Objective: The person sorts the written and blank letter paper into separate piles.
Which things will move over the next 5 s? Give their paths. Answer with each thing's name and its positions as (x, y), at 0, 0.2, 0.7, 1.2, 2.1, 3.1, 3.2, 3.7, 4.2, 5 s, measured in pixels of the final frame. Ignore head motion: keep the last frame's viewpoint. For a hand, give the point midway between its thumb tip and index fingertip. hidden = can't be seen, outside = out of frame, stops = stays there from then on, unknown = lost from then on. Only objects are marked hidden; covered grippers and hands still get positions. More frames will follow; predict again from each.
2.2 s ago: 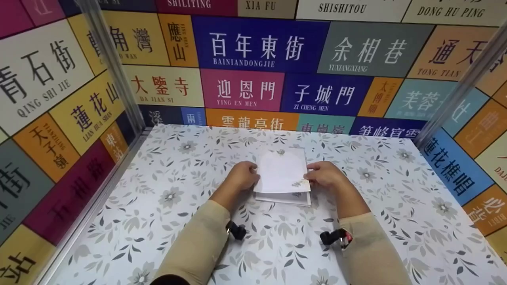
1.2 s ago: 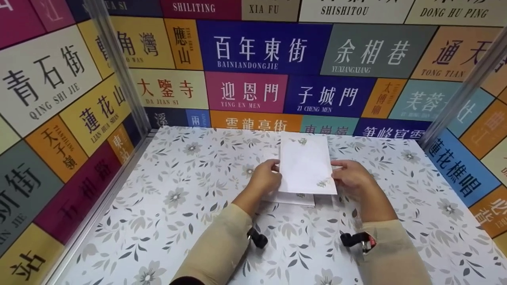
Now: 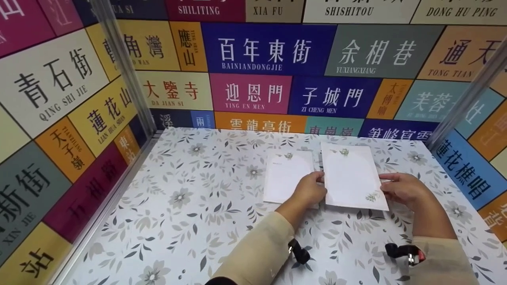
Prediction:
blank floral letter sheet: (352, 176) (353, 179) (353, 183) (354, 187) (358, 186) stops
written floral letter sheet: (286, 175) (286, 175) (286, 175) (286, 175) (286, 175) (286, 175) (286, 175) (286, 175) (293, 186) (294, 188)
left hand: (328, 178) (329, 179) (330, 183) (331, 181) (307, 166) (276, 159) (278, 162) (284, 179) stops
right hand: (383, 178) (383, 180) (383, 185) (384, 185) (352, 171) (315, 166) (312, 168) (307, 183) stops

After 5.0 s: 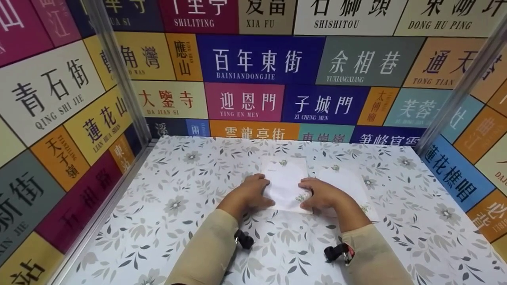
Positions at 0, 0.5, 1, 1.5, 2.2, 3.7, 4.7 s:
written floral letter sheet: (285, 184) (285, 184) (285, 184) (286, 183) (267, 166) (221, 180) (219, 183)
left hand: (277, 188) (277, 189) (277, 189) (272, 179) (247, 170) (200, 177) (213, 172)
right hand: (303, 191) (305, 193) (306, 191) (309, 179) (295, 171) (248, 177) (262, 173)

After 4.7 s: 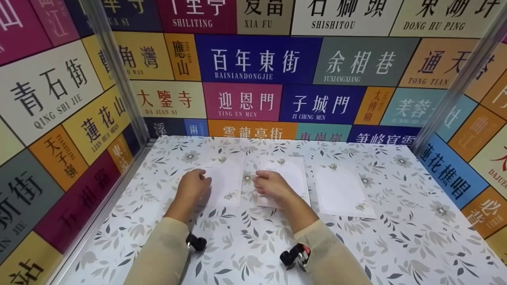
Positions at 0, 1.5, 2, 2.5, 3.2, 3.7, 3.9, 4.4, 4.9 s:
left hand: (212, 171) (266, 173) (272, 188) (272, 191) (272, 190) (272, 190) (272, 190) (271, 186) (262, 179)
right hand: (260, 172) (309, 175) (303, 190) (306, 195) (305, 194) (305, 193) (306, 192) (307, 186) (311, 183)

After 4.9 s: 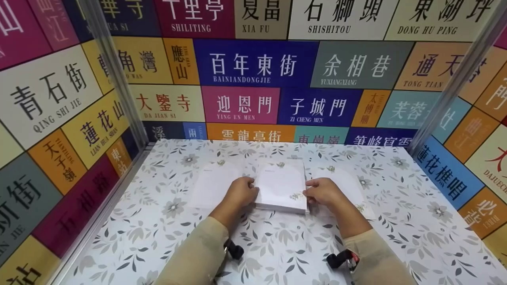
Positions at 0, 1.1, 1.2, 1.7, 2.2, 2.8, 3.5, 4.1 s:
written floral letter sheet: (281, 184) (268, 179) (264, 179) (241, 177) (226, 176) (221, 182) (224, 186) (224, 186)
left hand: (260, 181) (248, 177) (244, 176) (220, 175) (206, 177) (201, 184) (212, 175) (239, 171)
right hand: (309, 185) (296, 178) (291, 177) (267, 176) (252, 180) (248, 182) (262, 176) (286, 173)

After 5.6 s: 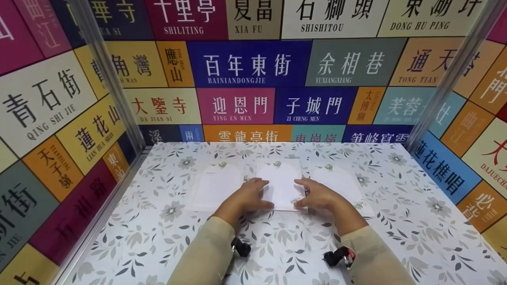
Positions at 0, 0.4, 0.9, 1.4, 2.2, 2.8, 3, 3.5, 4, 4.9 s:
blank floral letter sheet: (280, 185) (279, 186) (280, 187) (281, 187) (280, 183) (289, 178) (301, 179) (329, 177) (340, 185) (342, 186)
left hand: (276, 190) (275, 194) (274, 192) (274, 192) (263, 182) (270, 178) (281, 177) (308, 181) (323, 188) (317, 184)
right hand: (299, 188) (300, 194) (301, 191) (301, 192) (308, 179) (319, 175) (330, 176) (359, 176) (372, 182) (364, 177)

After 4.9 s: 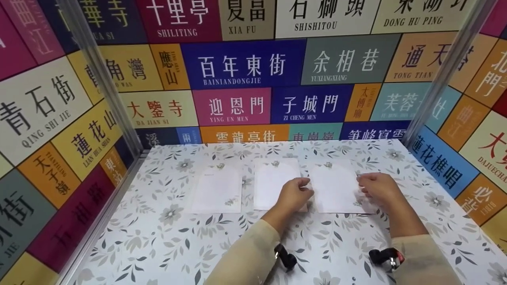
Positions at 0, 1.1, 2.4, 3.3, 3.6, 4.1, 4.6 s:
left hand: (316, 182) (267, 169) (272, 190) stops
right hand: (362, 174) (308, 168) (297, 192) stops

